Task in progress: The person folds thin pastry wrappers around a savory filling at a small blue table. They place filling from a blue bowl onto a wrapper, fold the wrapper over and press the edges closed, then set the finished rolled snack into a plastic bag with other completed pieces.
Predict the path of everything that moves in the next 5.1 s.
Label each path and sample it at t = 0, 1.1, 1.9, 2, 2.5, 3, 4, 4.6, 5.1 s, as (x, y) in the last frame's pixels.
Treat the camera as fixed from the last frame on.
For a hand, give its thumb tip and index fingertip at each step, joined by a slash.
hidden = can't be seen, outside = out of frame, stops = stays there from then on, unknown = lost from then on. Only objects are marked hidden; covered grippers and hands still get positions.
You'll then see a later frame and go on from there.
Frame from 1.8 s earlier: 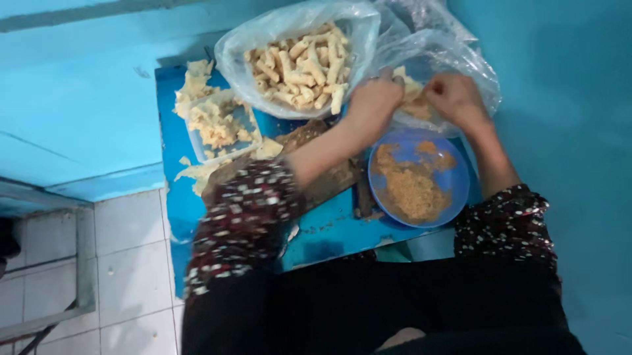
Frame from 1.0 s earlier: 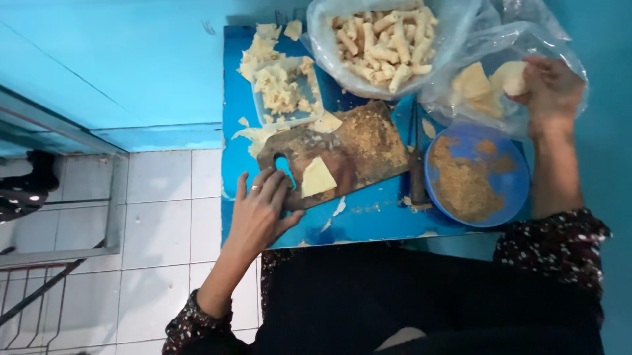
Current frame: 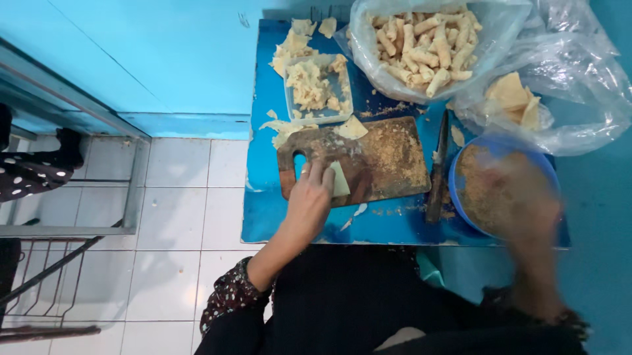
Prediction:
thin pastry wrapper: (337, 180) (340, 179) (341, 183) (341, 180) (337, 180) (345, 183) (328, 196) (357, 207) (355, 182)
left hand: (324, 187)/(330, 171) (323, 189)/(326, 185) (336, 188)/(347, 185) (338, 188)/(347, 185) (341, 193)/(342, 186) (347, 199)/(347, 191) (326, 204)/(323, 198) (349, 206)/(336, 196) (349, 202)/(351, 188)
right hand: (490, 181)/(487, 166) (360, 172)/(357, 169) (359, 200)/(356, 186) (354, 200)/(355, 185) (353, 195)/(352, 183) (360, 196)/(359, 186) (368, 192)/(355, 170) (366, 207)/(356, 184) (364, 185)/(359, 159)

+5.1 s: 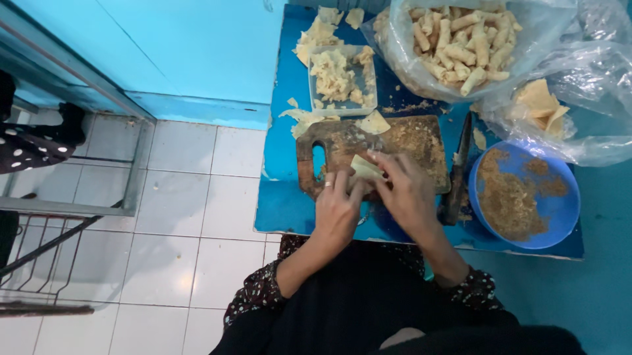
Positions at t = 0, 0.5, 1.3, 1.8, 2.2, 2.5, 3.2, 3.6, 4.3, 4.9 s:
left hand: (356, 194)/(360, 180) (364, 197)/(364, 179) (367, 195)/(367, 176) (364, 197)/(366, 176) (366, 199)/(366, 184) (362, 199)/(363, 185) (322, 198)/(316, 186) (342, 194)/(329, 186) (343, 193)/(337, 193) (341, 194)/(345, 184)
right hand: (373, 178)/(371, 151) (372, 129)/(360, 107) (356, 110)/(354, 105) (361, 116)/(354, 100) (386, 179)/(356, 157) (377, 181)/(359, 142) (476, 209)/(479, 173) (474, 203)/(488, 191) (373, 185)/(375, 165) (368, 189)/(375, 171)

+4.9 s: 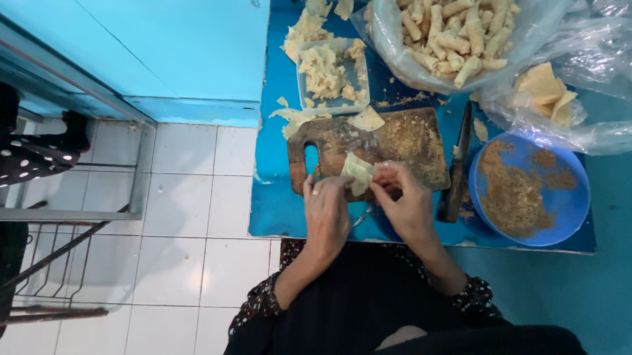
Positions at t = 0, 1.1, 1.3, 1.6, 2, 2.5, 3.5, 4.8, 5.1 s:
thin pastry wrapper: (359, 177) (355, 166) (352, 163) (353, 163) (353, 161) (354, 162) (350, 164) hidden hidden
left hand: (345, 191)/(349, 181) (349, 181)/(342, 178) (346, 177)/(340, 171) (345, 178)/(343, 172) (347, 173)/(342, 168) (347, 173)/(339, 170) (349, 172)/(340, 163) (342, 181)/(346, 166) (332, 188)/(322, 184)
right hand: (372, 184)/(379, 165) (361, 177)/(361, 173) (357, 173)/(362, 168) (361, 181)/(359, 171) (360, 172)/(359, 165) (360, 175)/(361, 169) (358, 163)/(360, 155) (503, 191)/(502, 173) (496, 220)/(484, 200)

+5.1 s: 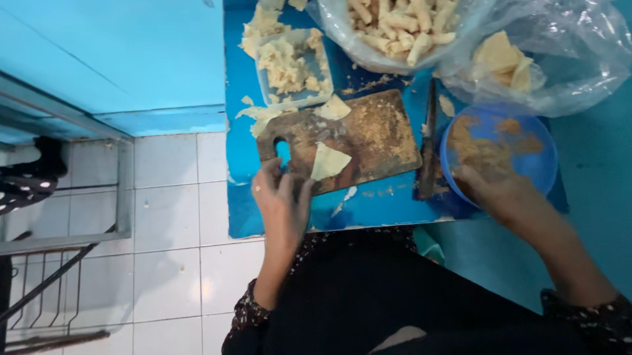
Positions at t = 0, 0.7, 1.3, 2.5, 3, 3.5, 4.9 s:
thin pastry wrapper: (329, 162) (329, 155) (331, 154) (328, 152) (327, 147) (326, 148) (325, 140)
left hand: (311, 182)/(300, 179) (322, 173)/(318, 171) (332, 166)/(328, 160) (325, 176)/(326, 161) (323, 155)/(315, 148) (319, 158)/(316, 147) (295, 176)/(278, 159)
right hand: (475, 192)/(461, 174) (337, 170)/(331, 155) (349, 159)/(352, 151) (342, 165)/(340, 155) (339, 153)/(338, 148) (338, 159)/(337, 152) (331, 146)/(334, 140)

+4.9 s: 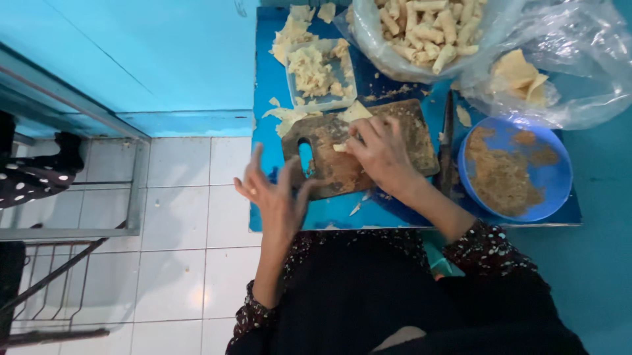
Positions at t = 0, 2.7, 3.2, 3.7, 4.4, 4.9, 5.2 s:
clear plastic bag of rolled snacks: (427, 34) (423, 16) (430, 24) (439, 34) (430, 33) stops
stack of pale pastry wrappers: (513, 71) (513, 71) (513, 71) (513, 71) (507, 74) (525, 64) (568, 56)
right hand: (347, 153)/(351, 148) outside unknown

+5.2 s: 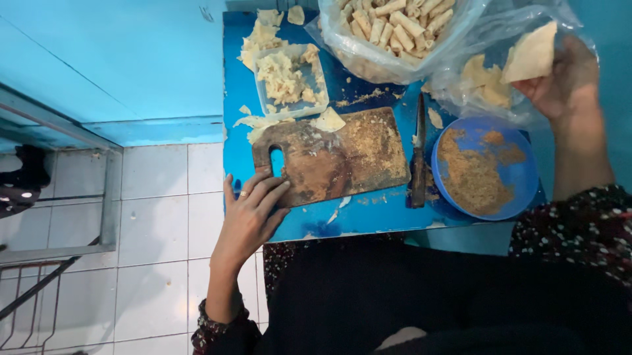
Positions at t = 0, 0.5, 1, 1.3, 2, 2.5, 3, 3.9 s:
stack of pale pastry wrappers: (530, 55) (326, 196) (323, 193) (321, 174) (304, 194) (247, 212) stops
thin pastry wrapper: hidden hidden hidden hidden (339, 183) (344, 165) (316, 180) (379, 147)
left hand: (288, 210)/(287, 182) (291, 208)/(287, 185) (309, 184)/(321, 170) (319, 187)/(305, 159) (298, 192)/(283, 174) (287, 206)/(273, 191) (305, 190)/(314, 187) (267, 200)/(273, 192)
right hand: (556, 33)/(526, 32) (337, 195)/(334, 172) (341, 192)/(330, 187) (334, 197)/(339, 171) (353, 176)/(349, 159) (349, 173)/(364, 150) (331, 183)/(339, 166) (388, 146)/(404, 128)

